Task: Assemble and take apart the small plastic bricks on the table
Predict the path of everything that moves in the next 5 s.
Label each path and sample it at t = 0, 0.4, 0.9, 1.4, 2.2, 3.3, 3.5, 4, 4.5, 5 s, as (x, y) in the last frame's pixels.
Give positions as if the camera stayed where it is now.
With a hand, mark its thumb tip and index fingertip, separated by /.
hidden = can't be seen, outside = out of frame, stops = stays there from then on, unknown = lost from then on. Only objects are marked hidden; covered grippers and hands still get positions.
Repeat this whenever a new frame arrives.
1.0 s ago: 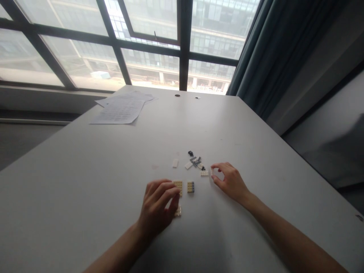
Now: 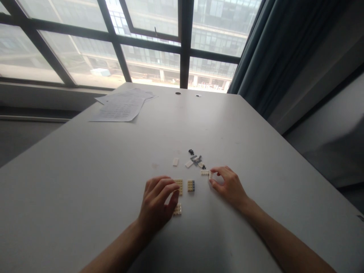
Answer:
narrow white brick: (210, 176) (202, 189) (190, 203) (184, 196) (189, 203) (200, 203) stops
left hand: (176, 192)/(179, 191) (183, 198)/(185, 196) (185, 208)/(190, 209) (182, 201)/(185, 202) (188, 207)/(185, 204) (193, 217)/(196, 217) (194, 218)/(196, 217) (189, 211)/(194, 212) (188, 208)/(192, 207) (193, 213)/(194, 205)
right hand: (213, 180)/(211, 173) (206, 194)/(204, 186) (192, 211)/(193, 193) (195, 194)/(193, 179) (191, 202)/(193, 209) (207, 199)/(201, 198) (210, 207)/(203, 195) (204, 208)/(201, 197) stops

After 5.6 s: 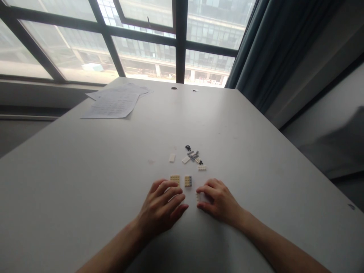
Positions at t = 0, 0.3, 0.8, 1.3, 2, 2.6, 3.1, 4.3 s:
narrow gray brick: (192, 157) (192, 157) (192, 157) (192, 157) (192, 157) (191, 155) (191, 156) (182, 190)
left hand: (185, 204)/(185, 200) (193, 218)/(196, 198) (196, 233)/(201, 203) (171, 196)/(174, 196) (163, 188)/(167, 188) (165, 186)/(168, 186) (166, 188)/(168, 187) (177, 193)/(178, 192)
right hand: (198, 205)/(196, 193) (199, 200)/(198, 189) (208, 185)/(206, 178) (204, 162)/(202, 157) (190, 153)/(185, 153) (194, 160)/(191, 159) (193, 159)/(193, 158) (188, 189)/(185, 190)

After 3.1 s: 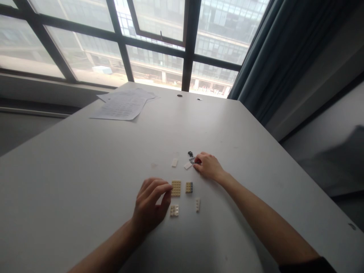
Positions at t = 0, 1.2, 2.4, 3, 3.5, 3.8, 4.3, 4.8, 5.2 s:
narrow gray brick: (193, 162) (185, 195) (205, 203) stops
left hand: (169, 192)/(172, 191) (179, 198)/(181, 196) (197, 229)/(201, 211) (197, 233)/(201, 212) (197, 232)/(201, 211) (197, 232)/(201, 212) (196, 225)/(200, 208) (170, 189)/(171, 188) (170, 189)/(170, 186)
right hand: (195, 165)/(196, 164) (192, 195)/(188, 195) (208, 213)/(206, 210) (209, 211)/(208, 206) (204, 211)/(201, 205) (204, 212)/(204, 206) (204, 209)/(206, 206) (216, 193)/(216, 189) (215, 181)/(212, 173)

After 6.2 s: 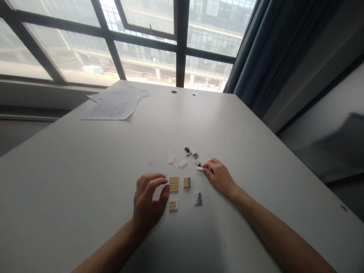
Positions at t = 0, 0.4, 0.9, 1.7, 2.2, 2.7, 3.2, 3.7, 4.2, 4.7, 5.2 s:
wide white brick: (200, 169) (201, 169) (201, 169) (201, 169) (201, 169) (201, 169) (201, 169) (201, 169) (201, 169) (201, 170) (193, 191)
left hand: (166, 186)/(167, 184) (167, 186)/(167, 184) (167, 186)/(168, 185) (168, 186)/(168, 186) (168, 186)/(168, 185) (168, 187)/(169, 186) (168, 187)/(168, 186) (194, 220)/(198, 204) (185, 204)/(191, 196) (176, 190)/(179, 186) (185, 201)/(187, 193)
right hand: (204, 169)/(203, 170) (205, 170)/(203, 169) (201, 208)/(200, 190) (202, 202)/(201, 193) (203, 201)/(201, 192) (201, 203)/(201, 193) (199, 205)/(199, 194) (199, 205)/(199, 193) (205, 192)/(204, 183) (204, 172)/(203, 168) (195, 194)/(197, 192)

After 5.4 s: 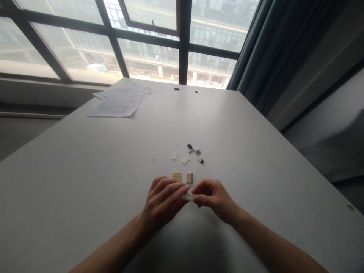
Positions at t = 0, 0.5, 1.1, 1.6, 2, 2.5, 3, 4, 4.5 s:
left hand: (187, 197)/(189, 190) (189, 201)/(188, 194) (191, 205)/(187, 198) (183, 196)/(191, 183) (189, 214)/(192, 186) (189, 215)/(192, 187) (190, 215)/(192, 187) (190, 215)/(191, 189) (190, 216)/(191, 190)
right hand: (193, 201)/(195, 195) (197, 192)/(195, 189) (196, 194)/(193, 190) (190, 203)/(197, 197) (190, 210)/(193, 208) (193, 209)/(193, 210) (195, 209)/(194, 209) (193, 209)/(195, 208) (193, 211)/(195, 207)

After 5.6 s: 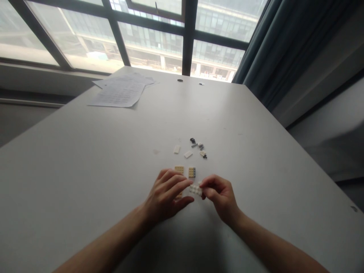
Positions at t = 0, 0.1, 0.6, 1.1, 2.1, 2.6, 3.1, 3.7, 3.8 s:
left hand: (193, 200)/(193, 185) (191, 196)/(191, 188) (189, 204)/(196, 203) (191, 199)/(196, 195) (194, 201)/(200, 195) (187, 187)/(191, 182) (188, 156)/(186, 153) (196, 143)/(193, 145) (196, 143)/(193, 146)
right hand: (203, 191)/(202, 190) (204, 189)/(201, 188) (204, 190)/(199, 191) (205, 193)/(204, 179) (202, 194)/(200, 185) (204, 183)/(204, 173) (208, 175)/(206, 170) stops

